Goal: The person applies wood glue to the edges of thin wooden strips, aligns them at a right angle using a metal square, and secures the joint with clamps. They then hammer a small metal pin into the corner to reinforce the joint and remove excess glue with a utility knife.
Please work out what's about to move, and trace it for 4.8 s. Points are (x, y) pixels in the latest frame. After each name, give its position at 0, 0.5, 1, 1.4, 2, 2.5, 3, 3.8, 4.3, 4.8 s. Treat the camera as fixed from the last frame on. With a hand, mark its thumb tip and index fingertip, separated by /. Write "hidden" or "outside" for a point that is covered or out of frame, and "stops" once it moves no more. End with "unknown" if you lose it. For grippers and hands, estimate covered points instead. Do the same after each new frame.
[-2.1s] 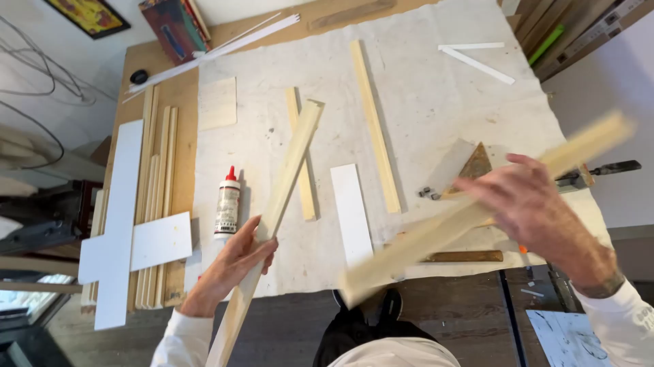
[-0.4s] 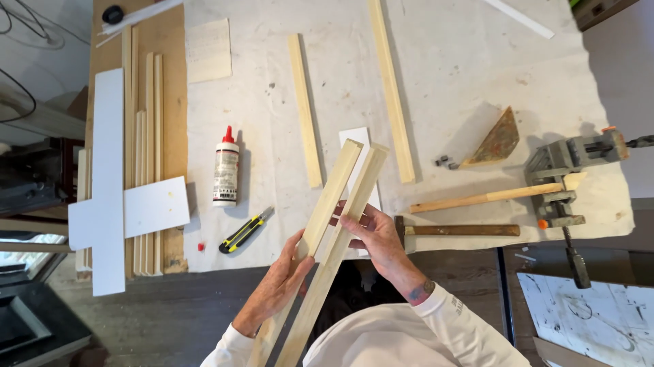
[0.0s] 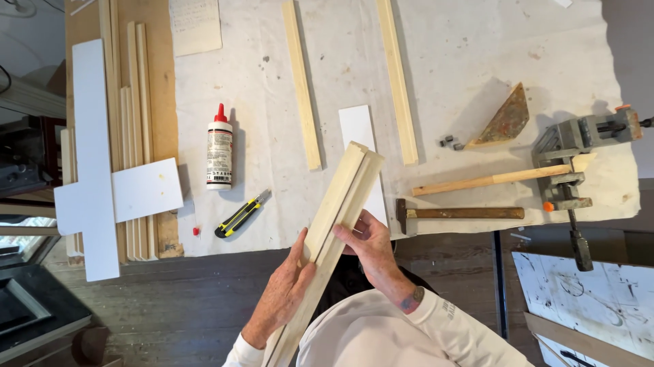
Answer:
long pale wooden strip: (311, 250) (328, 256) (339, 251) (315, 263) (243, 288) (212, 292) (204, 278) (204, 253) stops
short pale wooden strip: (329, 260) (347, 261) (361, 253) (341, 259) (268, 281) (236, 285) (228, 272) (228, 248) stops
left hand: (310, 266)/(305, 229) (321, 288)/(317, 248) (333, 291)/(323, 248) (346, 282)/(322, 244) (287, 300)/(254, 270) (260, 303)/(227, 275) (254, 285)/(217, 263) (251, 266)/(219, 240) stops
right hand: (336, 229)/(339, 213) (345, 245)/(350, 239) (352, 238)/(354, 241) (341, 236)/(344, 227) (258, 235)/(274, 238) (229, 235)/(246, 243) (222, 223)/(240, 230) (223, 196)/(244, 204) stops

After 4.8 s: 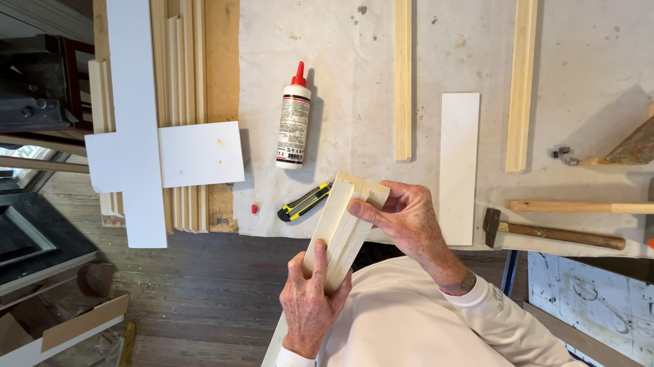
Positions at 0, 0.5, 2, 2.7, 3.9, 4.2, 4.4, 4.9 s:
long pale wooden strip: (312, 259) (312, 261) (285, 294) (294, 291) (298, 295) stops
short pale wooden strip: (340, 258) (340, 260) (309, 294) (318, 293) (329, 304) stops
white glue bottle with red nozzle: (293, 122) (293, 122) (281, 105) (456, 44) (439, 117) (440, 120) stops
left hand: (348, 271)/(319, 243) (351, 273)/(318, 245) (317, 313)/(280, 288) (324, 308)/(299, 273) (334, 314)/(315, 272) stops
right hand: (351, 205)/(366, 212) (352, 205)/(364, 212) (291, 122)/(275, 86) (458, 46)/(431, 27) (437, 122)/(402, 81) (435, 130)/(402, 82) (435, 131)/(402, 83) (439, 131)/(406, 90)

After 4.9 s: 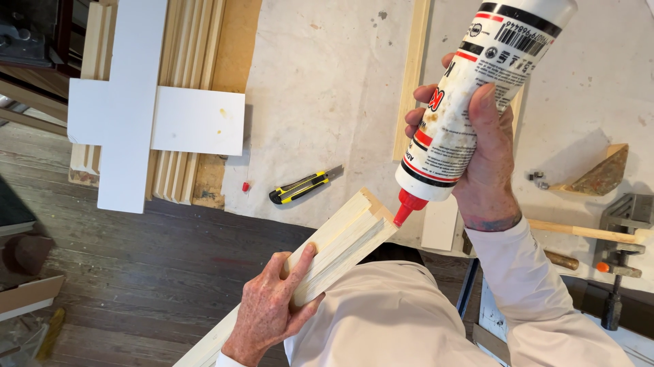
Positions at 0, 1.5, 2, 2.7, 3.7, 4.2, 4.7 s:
long pale wooden strip: (287, 270) (288, 269) (289, 268) (290, 270) (291, 274) (264, 290) (260, 277)
short pale wooden strip: (318, 283) (317, 283) (318, 283) (322, 286) (323, 291) (296, 295) (295, 282)
white glue bottle with red nozzle: (474, 102) (470, 104) (476, 103) (473, 96) (454, 64) (310, 86) (330, 85)
left hand: (321, 296)/(310, 248) (322, 294)/(310, 246) (322, 295)/(312, 245) (324, 298)/(315, 249) (326, 304)/(318, 253) (303, 306)/(285, 259) (303, 292)/(291, 240)
right hand: (487, 94)/(447, 65) (492, 81)/(441, 73) (500, 81)/(446, 72) (496, 76)/(445, 61) (456, 69)/(427, 22) (299, 99)/(314, 61) (351, 125)/(348, 102)

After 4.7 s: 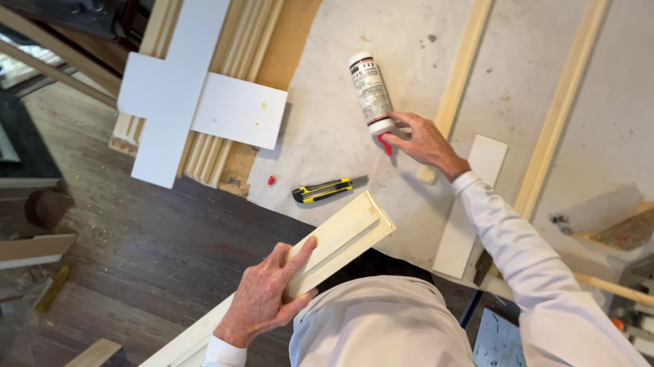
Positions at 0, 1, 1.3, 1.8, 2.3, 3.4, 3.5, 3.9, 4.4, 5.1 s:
long pale wooden strip: (276, 270) (307, 278) (305, 278) (303, 278) (304, 274) (295, 264) stops
short pale wooden strip: (309, 280) (334, 313) (333, 315) (333, 314) (333, 310) (327, 294) stops
left hand: (314, 292)/(311, 239) (326, 332)/(330, 269) (326, 333)/(330, 270) (324, 332)/(330, 270) (323, 329)/(328, 266) (322, 311)/(319, 253) (321, 311)/(319, 254) (319, 310)/(318, 251) (318, 313)/(315, 253) (314, 313)/(315, 252)
right hand: (384, 138)/(384, 115) (506, 270)/(429, 231) (492, 271)/(417, 230) (496, 248)/(418, 207) (530, 291)/(436, 254) (508, 324)/(416, 239) (512, 314)/(424, 242) (518, 302)/(423, 243) (534, 268)/(441, 233) (504, 280)/(412, 245)

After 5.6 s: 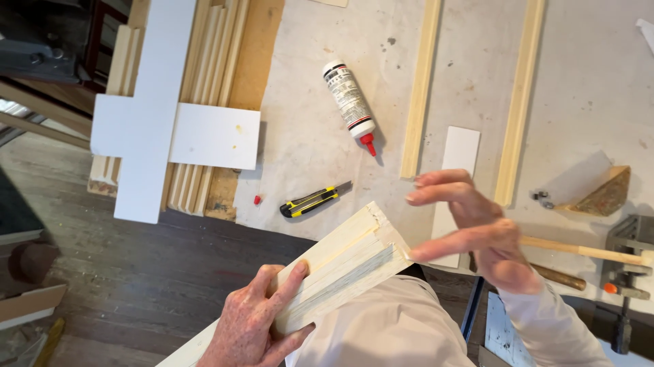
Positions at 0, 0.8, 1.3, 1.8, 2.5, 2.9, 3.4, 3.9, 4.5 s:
long pale wooden strip: (281, 277) (289, 279) (291, 280) (295, 280) (294, 274) stops
short pale wooden strip: (317, 306) (325, 308) (328, 306) (330, 309) (328, 298) stops
left hand: (311, 327)/(302, 266) (318, 327)/(310, 268) (322, 327)/(313, 265) (325, 330)/(316, 268) (331, 313)/(315, 264) stops
right hand: (516, 268)/(420, 259) (513, 262)/(412, 251) (550, 294)/(449, 278) (594, 309)/(457, 293) (474, 318)/(410, 235) (465, 305)/(404, 226) (449, 304)/(392, 224) (445, 270)/(394, 199) (458, 278)/(395, 211)

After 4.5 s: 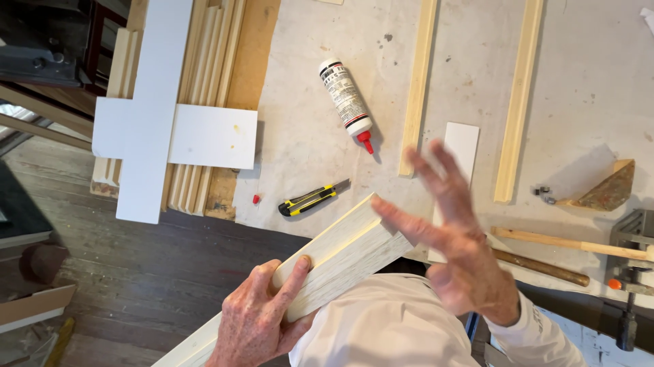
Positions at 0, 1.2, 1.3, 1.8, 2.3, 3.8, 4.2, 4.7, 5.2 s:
long pale wooden strip: (281, 271) (278, 271) (278, 271) (277, 271) (278, 272) (309, 263) (377, 234) outside outside
short pale wooden strip: (315, 296) (313, 296) (312, 294) (310, 296) (311, 299) (337, 290) (409, 267) outside outside
left hand: (318, 310)/(304, 262) (311, 313)/(298, 261) (313, 312)/(298, 260) (310, 313)/(296, 260) (313, 321)/(297, 260) (335, 308)/(329, 252) (447, 292)/(517, 269) outside outside
right hand: (434, 273)/(376, 208) (471, 285)/(389, 215) (443, 308)/(369, 239) (501, 306)/(402, 240) (531, 288)/(402, 231) (540, 258)/(529, 194) (516, 303)/(513, 207) outside outside

